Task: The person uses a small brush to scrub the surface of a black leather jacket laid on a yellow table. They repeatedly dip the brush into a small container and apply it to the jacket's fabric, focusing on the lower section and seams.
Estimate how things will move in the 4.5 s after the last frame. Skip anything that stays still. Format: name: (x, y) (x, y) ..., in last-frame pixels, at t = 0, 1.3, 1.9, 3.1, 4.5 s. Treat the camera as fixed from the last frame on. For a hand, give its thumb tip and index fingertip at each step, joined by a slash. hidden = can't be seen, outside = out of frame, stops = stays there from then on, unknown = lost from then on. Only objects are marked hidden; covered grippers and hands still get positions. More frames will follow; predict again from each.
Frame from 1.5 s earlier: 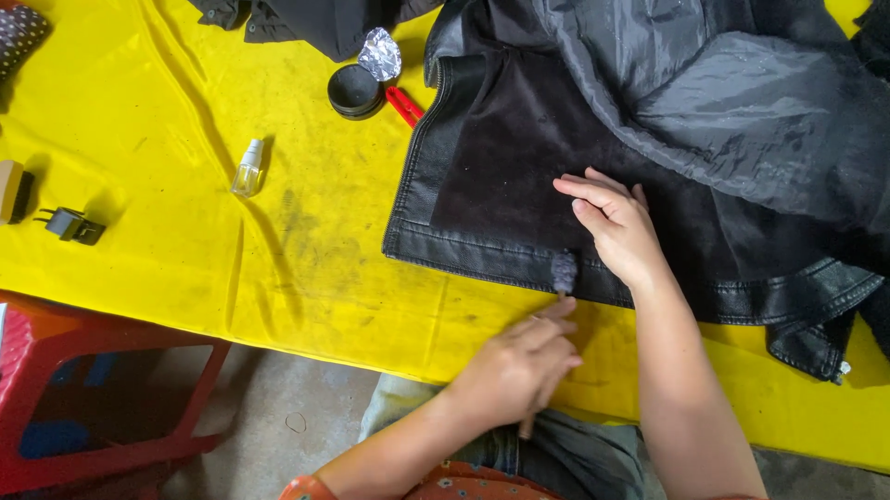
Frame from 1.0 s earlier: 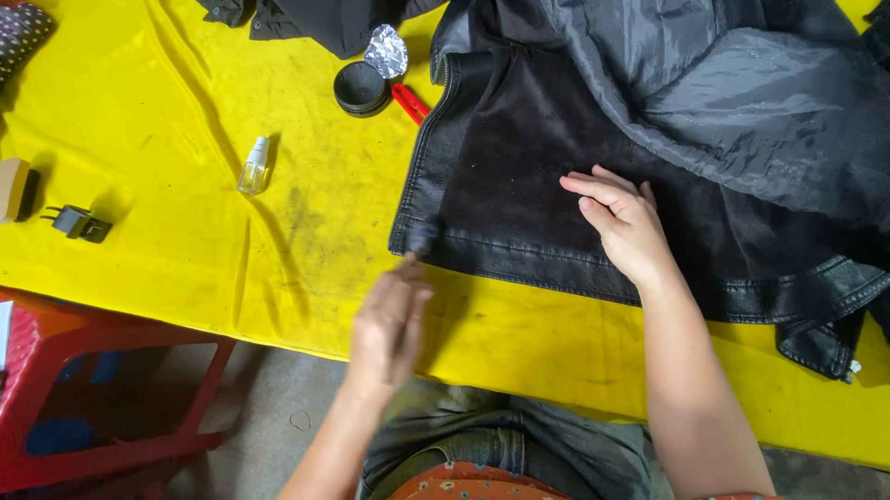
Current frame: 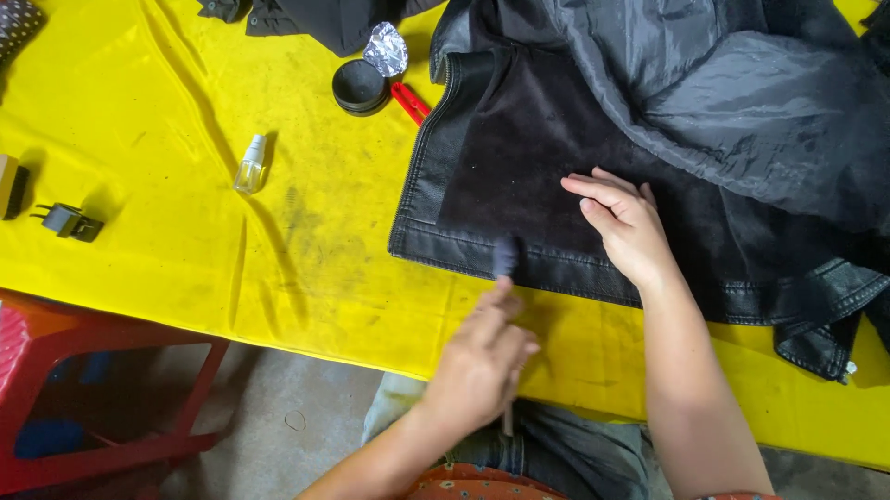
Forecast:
small wooden-stick brush with a dark cloth tip: (503, 269) (414, 248) (341, 225) (384, 218) (421, 215)
left hand: (532, 342)/(522, 342) (408, 284)/(420, 280) (346, 270)/(352, 263) (368, 215)/(375, 219) (406, 214)/(407, 220)
right hand: (586, 202)/(563, 184) (583, 200)/(563, 183) (583, 198)/(563, 180) (439, 197)/(470, 144) (465, 193)/(480, 144)

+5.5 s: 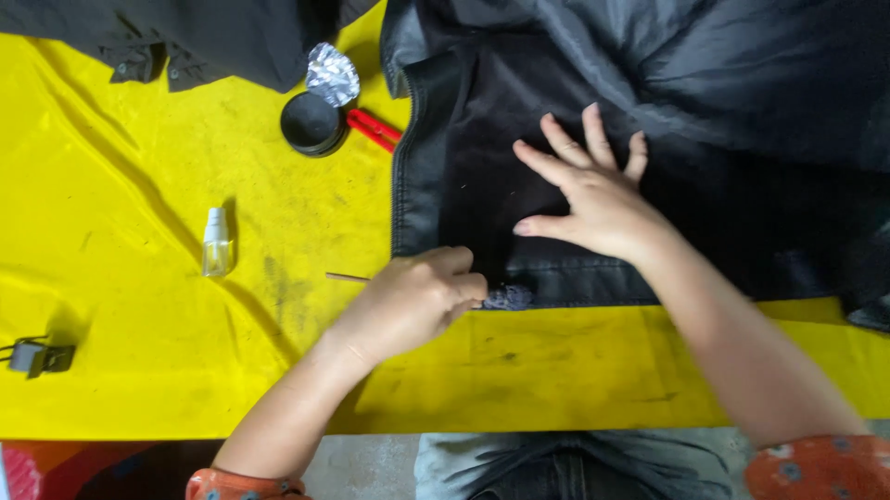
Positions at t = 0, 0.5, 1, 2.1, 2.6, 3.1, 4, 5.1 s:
small wooden-stick brush with a dark cloth tip: (495, 299) (542, 272) (551, 267) (598, 286) (602, 270) (634, 293) (571, 271) (583, 288)
left hand: (470, 290)/(473, 301) (518, 272)/(514, 287) (530, 270)/(534, 273) (549, 284)/(570, 279) (566, 274)/(584, 269) (588, 295)/(603, 289) (535, 279)/(551, 278) (544, 290)/(567, 285)
right hand: (524, 231)/(519, 151) (522, 228)/(521, 152) (579, 222)/(574, 140) (575, 207)/(573, 148) (578, 208)/(576, 149) (578, 208)/(576, 149) (578, 207)/(575, 149) (580, 218)/(586, 200)

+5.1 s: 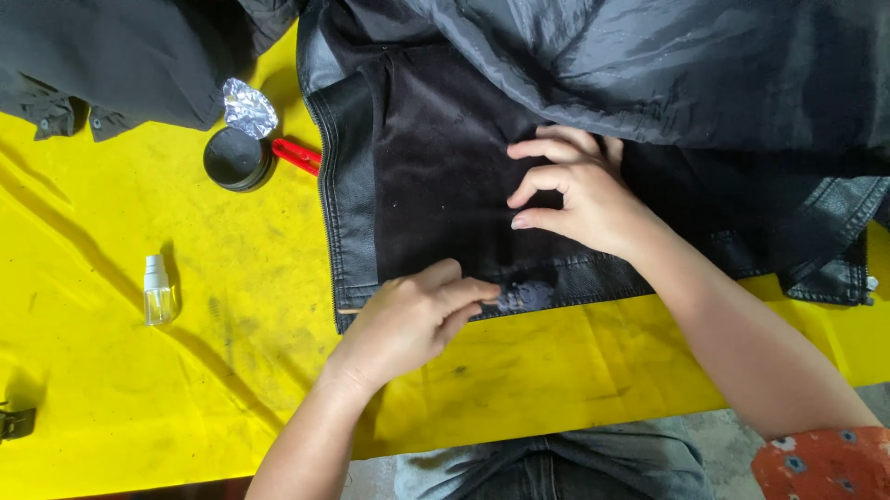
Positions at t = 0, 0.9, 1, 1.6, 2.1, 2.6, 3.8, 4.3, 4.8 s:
small wooden-stick brush with a dark cloth tip: (510, 300) (491, 276) (478, 288) (501, 267) (475, 301) (391, 286) (380, 295) (389, 304) (386, 302)
left hand: (473, 306)/(495, 298) (454, 289)/(472, 289) (442, 291)/(459, 293) (466, 287)/(487, 283) (439, 300)/(456, 303) (359, 287)/(379, 288) (343, 292)/(360, 299) (351, 296)/(362, 306) (352, 294)/(362, 302)
right hand: (513, 224)/(517, 205) (509, 212)/(518, 206) (510, 211)/(518, 207) (509, 212)/(516, 206) (508, 212)/(517, 206) (509, 212)/(514, 205) (406, 239)/(417, 231) stops

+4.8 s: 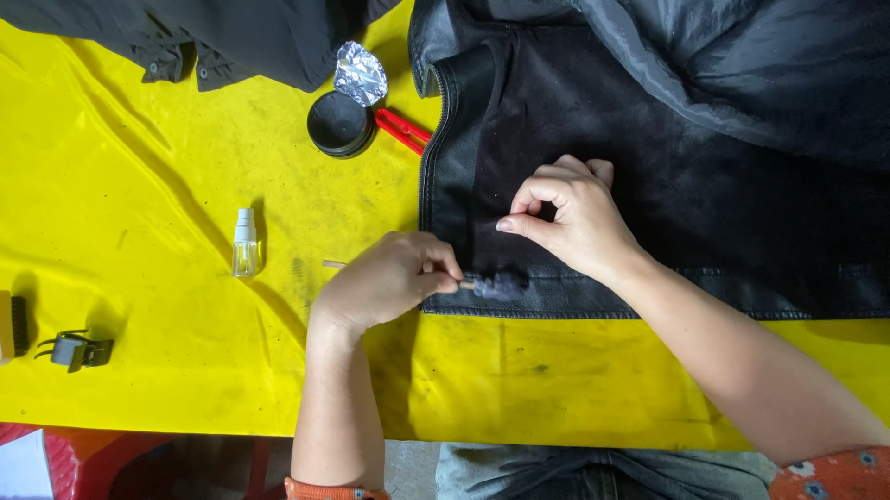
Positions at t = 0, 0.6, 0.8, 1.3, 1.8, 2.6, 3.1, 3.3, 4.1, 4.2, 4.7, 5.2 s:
small wooden-stick brush with a dark cloth tip: (484, 286) (457, 258) (303, 133) (315, 114) (417, 247) (414, 285) (446, 270) (437, 264) (463, 276) (457, 270) (541, 274) (574, 281)
left hand: (449, 273)/(460, 283) (421, 255)/(436, 246) (290, 187)/(293, 153) (276, 157)/(303, 131) (394, 241)/(399, 240) (400, 279)/(403, 278) (437, 261)/(441, 266) (427, 260)/(431, 262) (448, 268)/(453, 271) (444, 263)/(448, 267) (527, 275)/(527, 274) (550, 281)/(541, 293)
right hand: (506, 224)/(518, 219) (507, 225)/(520, 219) (506, 224)/(519, 218) (507, 225)/(518, 217) (487, 220)/(511, 213) (484, 219)/(507, 216) (483, 221)/(507, 218) (484, 221)/(507, 219) (490, 216)/(504, 211) (515, 207)/(518, 198) (573, 228)/(582, 209) (578, 220)/(589, 211)

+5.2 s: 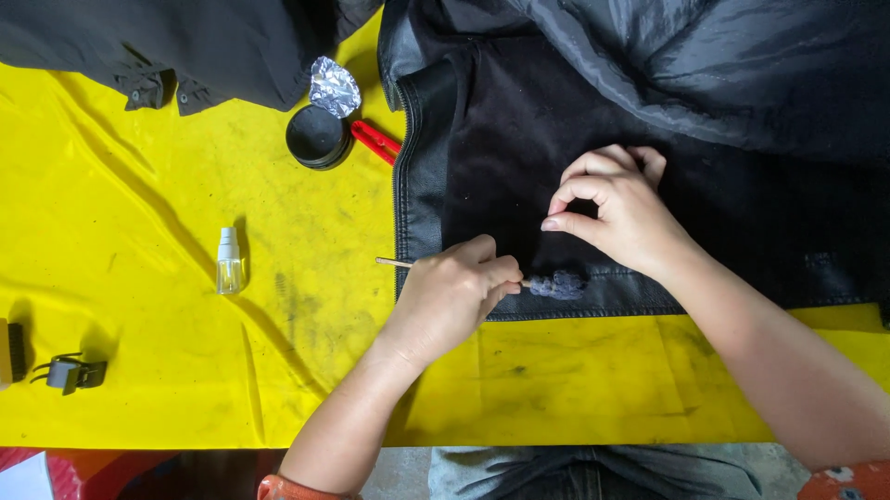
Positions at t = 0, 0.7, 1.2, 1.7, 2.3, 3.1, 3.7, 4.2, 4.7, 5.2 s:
small wooden-stick brush with a dark cloth tip: (541, 285) (582, 283) (584, 266) (607, 269) (563, 281) (279, 139) (458, 184) (564, 268) (559, 265) (538, 280)
left hand: (519, 285)/(510, 298) (554, 277)/(554, 290) (552, 271)/(563, 270) (569, 276)/(584, 275) (533, 280)/(534, 294) (251, 184)/(268, 146) (412, 202)/(435, 196) (540, 261)/(546, 265) (527, 263)/(543, 265) (512, 270)/(525, 275)
right hand: (548, 224)/(557, 215) (595, 215)/(606, 208) (596, 212)/(607, 205) (596, 215)/(608, 207) (595, 214)/(607, 208) (593, 217)/(601, 211) (594, 213)/(605, 209) stops

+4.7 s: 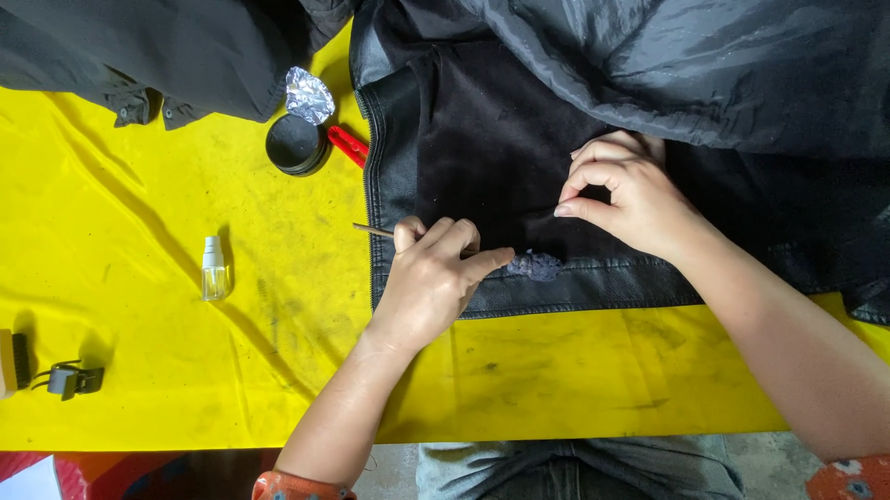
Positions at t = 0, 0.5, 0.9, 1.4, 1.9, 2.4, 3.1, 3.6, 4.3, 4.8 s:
small wooden-stick brush with a dark cloth tip: (519, 264) (500, 278) (541, 266) (497, 293) (498, 298) (558, 320) (483, 304) (402, 314) (480, 301) (383, 282)
left hand: (488, 262)/(503, 264) (475, 270)/(487, 274) (521, 266)/(530, 266) (463, 282)/(480, 291) (459, 303)/(481, 306) (516, 390)/(533, 330) (454, 375)/(467, 313) (393, 383)/(397, 330) (457, 372)/(465, 311) (355, 328)/(361, 302)

